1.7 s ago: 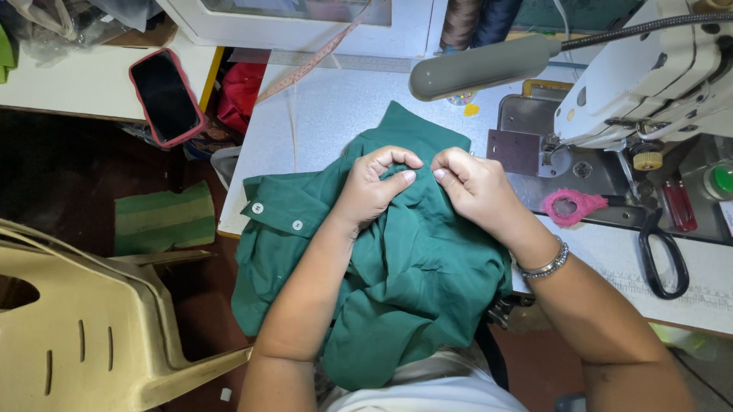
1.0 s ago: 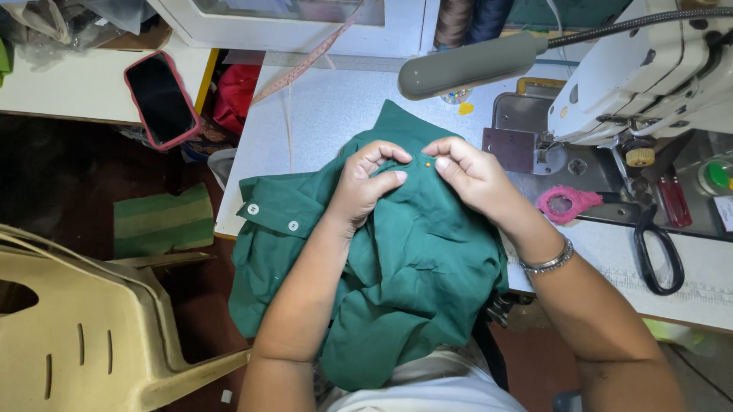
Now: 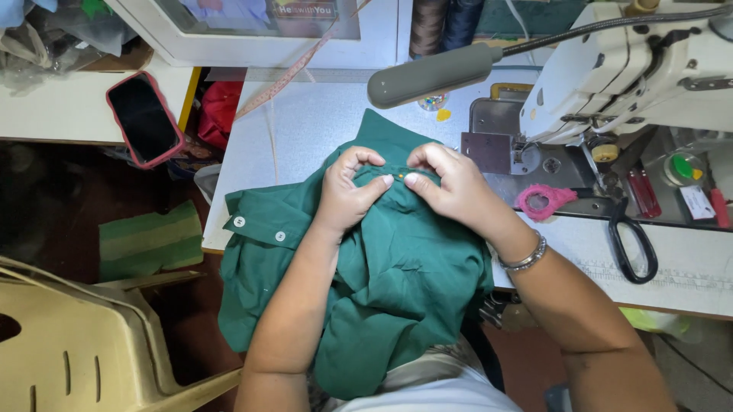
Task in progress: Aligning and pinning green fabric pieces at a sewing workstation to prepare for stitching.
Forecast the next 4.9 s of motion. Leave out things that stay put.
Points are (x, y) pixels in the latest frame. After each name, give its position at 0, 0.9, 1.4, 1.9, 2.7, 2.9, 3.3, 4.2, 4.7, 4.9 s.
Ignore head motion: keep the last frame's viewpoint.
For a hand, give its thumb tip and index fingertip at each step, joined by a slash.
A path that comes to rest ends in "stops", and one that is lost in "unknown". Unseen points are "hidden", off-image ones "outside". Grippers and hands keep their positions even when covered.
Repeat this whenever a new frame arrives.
green button-up shirt: (372, 257) (366, 266) (357, 253) (349, 251) (337, 230) (335, 234) (334, 237) (306, 245) (301, 171) (308, 179)
left hand: (389, 178)/(380, 161) (362, 202)/(351, 168) (325, 325)/(274, 300) (203, 242)/(180, 212) (326, 299)/(241, 278) (312, 298)/(283, 276) (352, 297)/(322, 278) (224, 283)/(202, 232) unknown
right hand: (404, 177)/(406, 165) (388, 199)/(383, 162) (406, 179)/(401, 153) (432, 157)/(433, 146) (420, 174)/(426, 166) (422, 178)/(430, 176) (421, 180)/(433, 177) (432, 184)/(434, 183) (431, 196)/(417, 194) (436, 193)/(418, 187)

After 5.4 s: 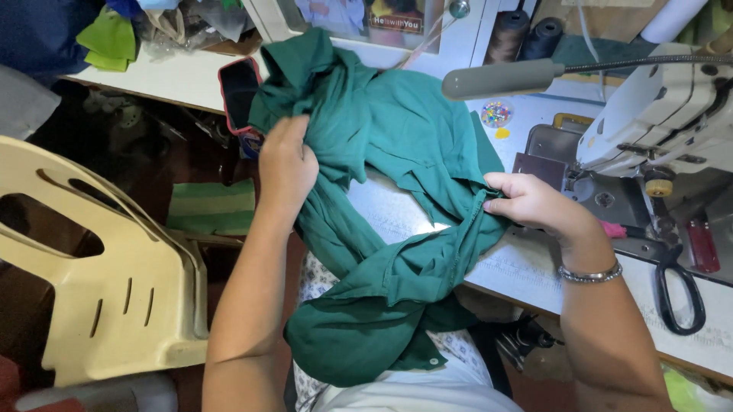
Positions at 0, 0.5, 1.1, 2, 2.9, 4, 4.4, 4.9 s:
green button-up shirt: (372, 166) (365, 186) (375, 209) (397, 198) (394, 198) (375, 219) stops
right hand: (489, 203)/(473, 187) (488, 201)/(505, 198) (502, 171)/(496, 164) (533, 172)/(533, 158) (500, 182)/(504, 164) (481, 175)/(487, 168) (480, 177)/(485, 169) (477, 182)/(484, 171)

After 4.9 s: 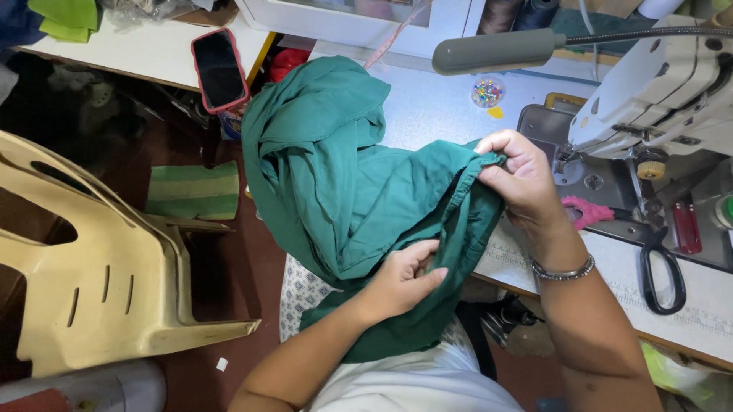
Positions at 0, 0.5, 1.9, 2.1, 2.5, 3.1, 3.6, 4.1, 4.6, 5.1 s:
green button-up shirt: (361, 200) (379, 195) (374, 205) (374, 209) (385, 208) (389, 223) (384, 216) (375, 210) (383, 209) (388, 187)
grey gooseneck lamp: (496, 51) (496, 51) (496, 51) (496, 51) (496, 51) (528, 79) (508, 89) stops
left hand: (442, 268)/(447, 251) (382, 219)/(385, 200) (339, 122)/(291, 74) (356, 124)/(346, 85) (374, 59)/(357, 0) (566, 80)/(517, 77) (414, 74)/(412, 11) (392, 153)/(382, 132) (440, 153)/(437, 119) (428, 105)/(444, 108)
right hand: (470, 163)/(478, 151) (468, 164)/(471, 154) (459, 160)/(461, 156) (462, 160)/(463, 157) (472, 152)/(474, 150) (470, 150)/(481, 141) (473, 152)/(475, 148) (473, 144)/(473, 134) (491, 131)/(492, 120) (481, 144)/(484, 137)

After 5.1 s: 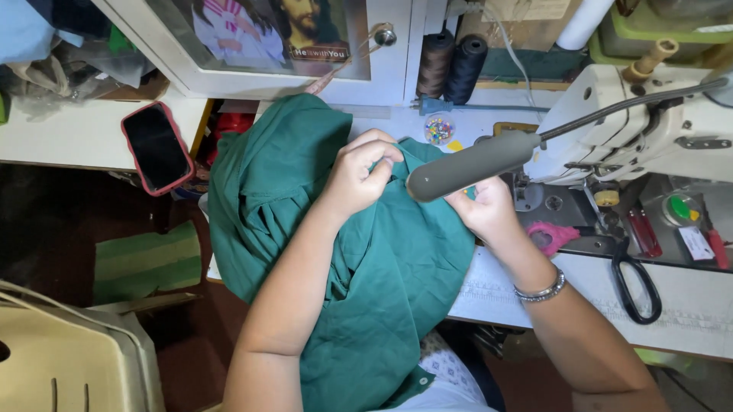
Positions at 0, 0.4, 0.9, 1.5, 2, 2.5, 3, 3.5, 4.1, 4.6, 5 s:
green button-up shirt: (361, 246) (357, 246) (360, 247) (356, 260) (370, 288) (365, 281) (356, 260) (354, 257) stops
left hand: (386, 159)/(403, 161) (388, 161)/(402, 174) (407, 181)/(405, 183) (399, 206)/(403, 200) (391, 240)/(374, 246) (432, 203)/(419, 186) (406, 186)/(408, 192) (398, 197)/(396, 199) (410, 202)/(412, 189) (397, 191)/(402, 176) (395, 192)/(402, 179)
right hand: (444, 185)/(446, 178) (445, 180)/(445, 174) (446, 181)/(449, 171) (455, 176)/(456, 173) (457, 185)/(459, 181) (447, 187)/(448, 182) (447, 186)/(448, 183) (442, 194)/(441, 181) (450, 189)/(450, 176) (441, 202)/(438, 182) (439, 204)/(437, 193)

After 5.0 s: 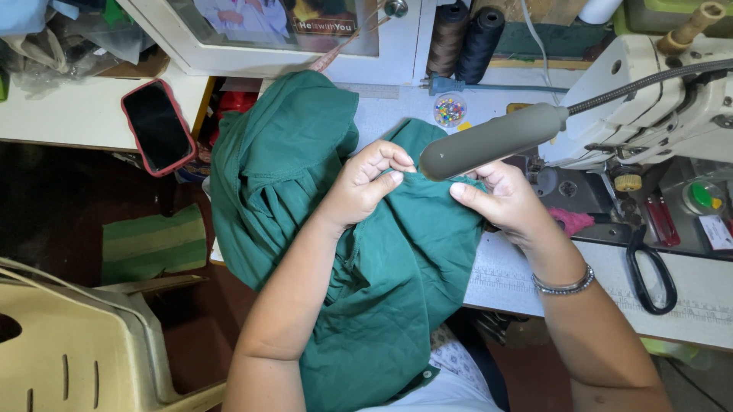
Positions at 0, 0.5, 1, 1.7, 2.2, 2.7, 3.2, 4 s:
left hand: (402, 174)/(409, 161) (404, 172)/(414, 166) (414, 188)/(410, 178) (416, 185)/(412, 172) (416, 180)/(409, 186) (410, 189)/(412, 179) (411, 181)/(422, 178) (392, 172)/(410, 178)
right hand: (447, 187)/(446, 175) (450, 178)/(450, 174) (462, 165)/(457, 159) (465, 158)/(462, 153) (468, 156)/(465, 153) (467, 159)/(464, 155) (456, 164)/(454, 158) (456, 166)/(459, 164)

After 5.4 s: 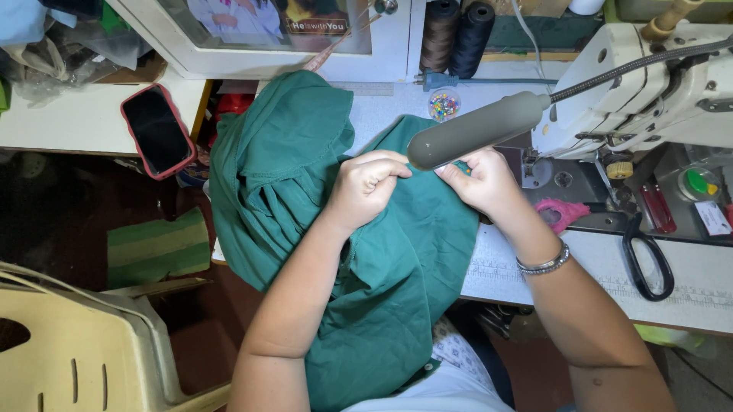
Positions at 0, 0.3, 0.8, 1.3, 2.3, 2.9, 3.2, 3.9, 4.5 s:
left hand: (391, 167)/(410, 172) (391, 168)/(410, 173) (396, 172)/(424, 174) (393, 167)/(420, 165) (390, 171)/(422, 165) (393, 172)/(417, 165) (398, 170)/(408, 155) (396, 170)/(403, 158) (402, 177)/(415, 173)
right hand: (431, 161)/(428, 156) (437, 155)/(437, 153) (436, 160)/(436, 154) (455, 166)/(460, 166) (442, 166)/(442, 150) (428, 157)/(430, 158) (446, 151)/(443, 152) (457, 148)/(451, 147) (453, 150)/(448, 151)

